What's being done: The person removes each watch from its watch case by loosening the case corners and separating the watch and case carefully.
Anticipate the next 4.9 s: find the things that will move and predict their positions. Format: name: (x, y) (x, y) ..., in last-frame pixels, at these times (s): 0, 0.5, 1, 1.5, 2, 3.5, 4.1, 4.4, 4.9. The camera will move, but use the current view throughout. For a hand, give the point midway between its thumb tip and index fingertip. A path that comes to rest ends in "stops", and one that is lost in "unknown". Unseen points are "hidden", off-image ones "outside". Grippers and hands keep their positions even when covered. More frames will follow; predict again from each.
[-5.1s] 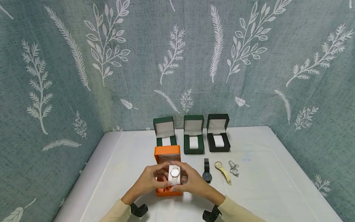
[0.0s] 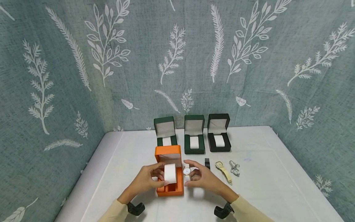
right hand: (180, 171) (183, 170) (183, 171) (184, 171) (184, 169) (179, 175) (173, 180) stops

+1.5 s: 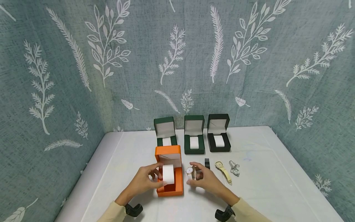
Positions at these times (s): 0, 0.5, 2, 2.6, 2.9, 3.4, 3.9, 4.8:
right hand: (184, 171) (184, 169) (179, 175) (173, 180) stops

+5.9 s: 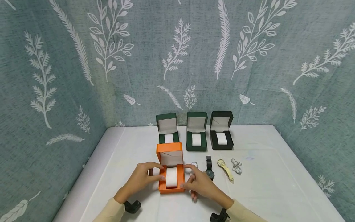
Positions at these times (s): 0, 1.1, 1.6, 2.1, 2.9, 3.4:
orange watch box: (171, 167) (171, 167) (158, 161) (141, 150) (138, 143) (139, 141)
white watch cushion: (171, 177) (172, 177) (160, 172) (142, 159) (139, 151) (139, 148)
left hand: (160, 173) (157, 175) (145, 171) (128, 159) (126, 151) (127, 148)
right hand: (177, 176) (177, 180) (165, 173) (148, 160) (143, 153) (144, 150)

